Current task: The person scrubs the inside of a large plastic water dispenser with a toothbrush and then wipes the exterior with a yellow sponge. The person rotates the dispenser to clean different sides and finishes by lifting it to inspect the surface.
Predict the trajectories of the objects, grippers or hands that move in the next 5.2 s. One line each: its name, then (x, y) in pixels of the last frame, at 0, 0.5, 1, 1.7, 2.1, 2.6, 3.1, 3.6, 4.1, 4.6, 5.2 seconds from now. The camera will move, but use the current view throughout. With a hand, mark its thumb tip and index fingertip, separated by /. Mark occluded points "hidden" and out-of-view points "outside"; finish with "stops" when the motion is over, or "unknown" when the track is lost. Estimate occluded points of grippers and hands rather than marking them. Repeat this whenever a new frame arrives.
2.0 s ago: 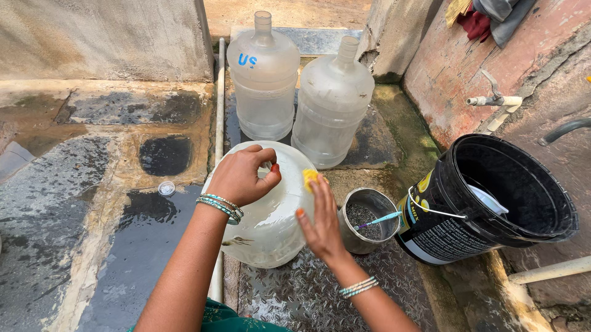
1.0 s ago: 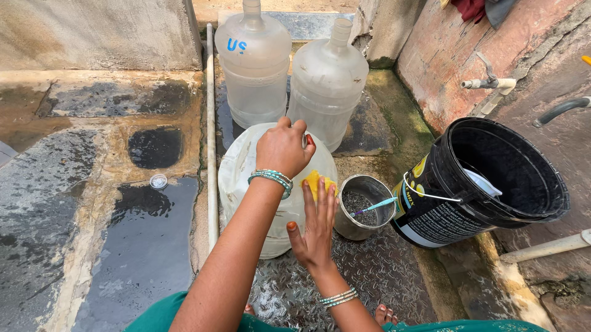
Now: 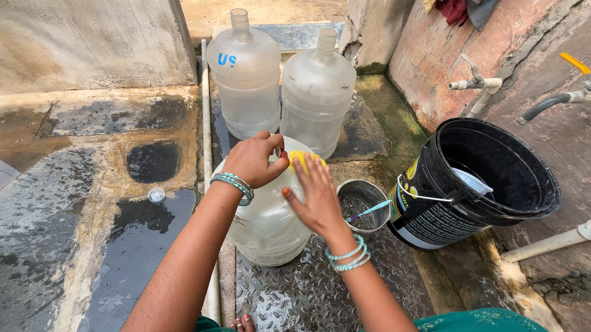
dented translucent plastic water jug: (271, 203) (249, 203) (236, 217) (234, 218) (230, 207) (227, 210) (220, 217) (214, 214) (209, 210) (213, 211) (232, 216)
yellow sponge: (306, 161) (247, 208) (239, 153) (271, 168) (247, 222) (279, 191) (297, 212) (296, 211) (243, 207) (251, 197) (261, 185)
left hand: (282, 158)/(276, 153) (232, 175)/(229, 168) (214, 160)/(208, 166) (203, 170)/(199, 169) (189, 159)/(185, 161) (182, 164)/(178, 163) (164, 179)/(159, 178) (151, 184)/(145, 184) (145, 178)/(138, 178) (146, 173)/(139, 172) (169, 171)/(164, 171)
right hand: (279, 190)/(299, 153) (229, 259)/(235, 217) (249, 165)/(233, 158) (289, 182)/(271, 164) (243, 270)/(248, 221) (292, 208)/(281, 183) (302, 208)/(293, 204) (300, 214)/(295, 205) (250, 246)/(250, 209) (327, 225)/(298, 240) (276, 216)/(266, 184)

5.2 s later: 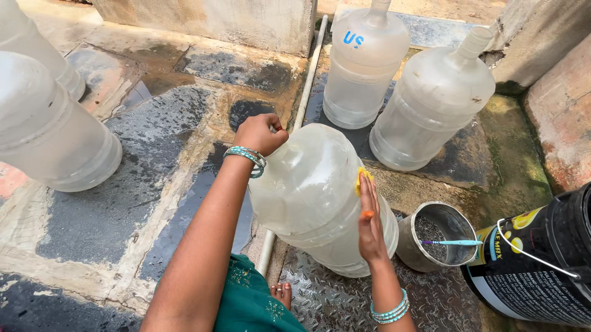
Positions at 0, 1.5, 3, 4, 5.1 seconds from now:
dented translucent plastic water jug: (321, 198) (333, 188) (323, 183) (315, 185) (314, 200)
yellow sponge: (363, 180) (392, 210) (379, 202) (393, 195) hidden
left hand: (282, 134)/(277, 132) (303, 133)/(296, 129) (281, 135)/(273, 132) (267, 138)/(260, 133) (270, 141)/(259, 133)
right hand: (370, 218)/(366, 181) (387, 223)/(382, 217) (361, 227)/(378, 199) (396, 202)/(394, 191) (417, 238)/(396, 233)

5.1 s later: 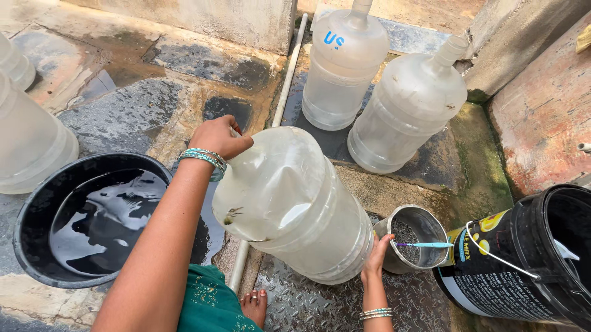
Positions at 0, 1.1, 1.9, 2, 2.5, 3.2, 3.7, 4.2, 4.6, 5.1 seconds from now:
dented translucent plastic water jug: (293, 205) (309, 205) (315, 208) (311, 210) (315, 212) (323, 206) (321, 199) (329, 194) (316, 190) (304, 189)
yellow sponge: hidden (341, 211) (301, 228) (298, 224) (335, 164) (300, 201) (366, 228) (381, 220) (348, 208) (346, 190)
left hand: (246, 142)/(234, 133) (262, 132)/(257, 126) (283, 138)/(274, 133) (284, 141)/(276, 134) (301, 143)/(290, 138) (315, 138)/(308, 136) (322, 139)/(316, 133) (320, 139)/(314, 136) (284, 132)/(281, 128) (260, 135)/(256, 131)
right hand: (393, 240)/(372, 233) (321, 250)/(338, 211) (249, 271)/(280, 225) (260, 273)/(275, 230) (293, 200)/(316, 164) (251, 249)/(271, 218) (332, 260)/(380, 221) (382, 228)/(386, 211) (327, 251)/(346, 210) (346, 229)/(348, 191)

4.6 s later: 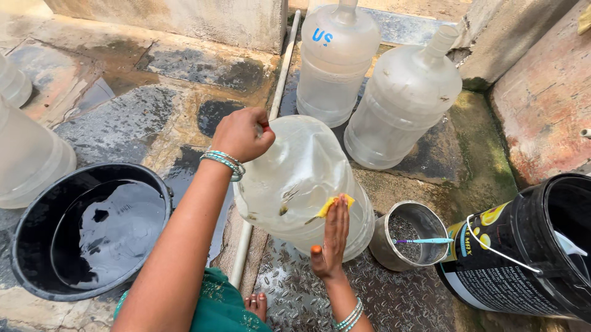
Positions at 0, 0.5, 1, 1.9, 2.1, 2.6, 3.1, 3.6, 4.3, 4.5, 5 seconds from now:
dented translucent plastic water jug: (303, 189) (292, 188) (287, 192) (287, 192) (288, 188) (290, 189) (290, 191) (296, 192) (304, 191) (304, 191) (316, 194)
yellow sponge: (336, 205) (335, 187) (364, 213) (359, 217) (310, 209) (316, 203) (322, 196) (348, 206) (298, 209) (331, 159) (348, 154)
left hand: (267, 132)/(265, 129) (245, 137)/(241, 133) (246, 139)/(244, 134) (244, 138)/(236, 135) (240, 137)/(234, 133) (235, 138)/(226, 134) (233, 139)/(222, 137) (257, 137)/(243, 127) (267, 130)/(252, 123) (288, 141)/(275, 128) (318, 155)/(312, 138)
right hand: (317, 249)/(335, 207) (335, 226)/(338, 188) (370, 216)/(367, 205) (350, 224)/(364, 212) (284, 252)/(306, 213) (389, 256)/(356, 244) (319, 247)/(326, 202) (325, 244)/(348, 212) (258, 260)/(287, 207) (315, 184)/(323, 151) (306, 185)/(335, 146)

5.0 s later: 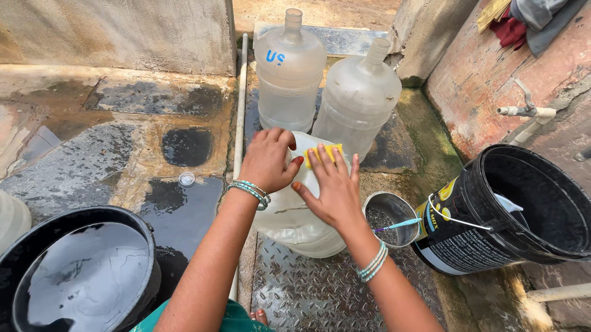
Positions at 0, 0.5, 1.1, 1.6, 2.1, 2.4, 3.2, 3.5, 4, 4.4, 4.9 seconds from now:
dented translucent plastic water jug: (302, 194) (307, 192) (297, 190) (291, 192) (289, 187) (288, 189) (279, 193) (276, 191) (276, 198) stops
yellow sponge: (323, 154) (326, 173) (329, 194) (284, 222) (315, 207) (325, 182) (355, 212) (291, 213) (353, 239) (316, 187) (343, 201)
left hand: (297, 159)/(290, 146) (294, 159)/(287, 152) (280, 149)/(273, 143) (268, 151)/(261, 144) (258, 149)/(249, 144) (255, 159)/(248, 151) (233, 163)/(220, 158) (225, 162)/(212, 158) (221, 162)/(207, 163) (215, 164)/(202, 167) (213, 163)/(199, 163)
right hand: (292, 187)/(310, 150) (221, 228)/(224, 212) (312, 241)/(319, 201) (272, 260)/(273, 224) (289, 255)/(315, 207) (315, 226)/(326, 191) (342, 219)/(352, 204) (283, 258)/(291, 213) (375, 232)/(344, 231) (323, 222)/(311, 191) (333, 221)/(337, 197)

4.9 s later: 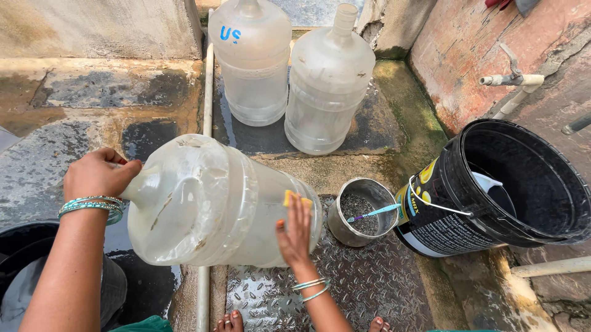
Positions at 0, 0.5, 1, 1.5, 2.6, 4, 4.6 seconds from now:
dented translucent plastic water jug: (220, 202) (217, 200) (217, 201) (227, 212) (229, 214) (231, 204) (238, 205)
yellow sponge: (295, 199) (311, 209) (310, 215) (327, 220) (243, 178) (263, 201) (231, 189)
left hand: (138, 166)/(123, 168) (136, 165)/(121, 164) (135, 166)/(120, 165) (153, 182)/(126, 171) (175, 174)/(155, 164) (196, 170)/(175, 154) (204, 160)/(191, 156)
right hand: (281, 223)/(292, 193) (308, 217)/(316, 201) (295, 230)/(313, 211) (344, 222)/(322, 216) (247, 188)/(247, 159) (224, 258)/(255, 201) (185, 240)/(211, 187)

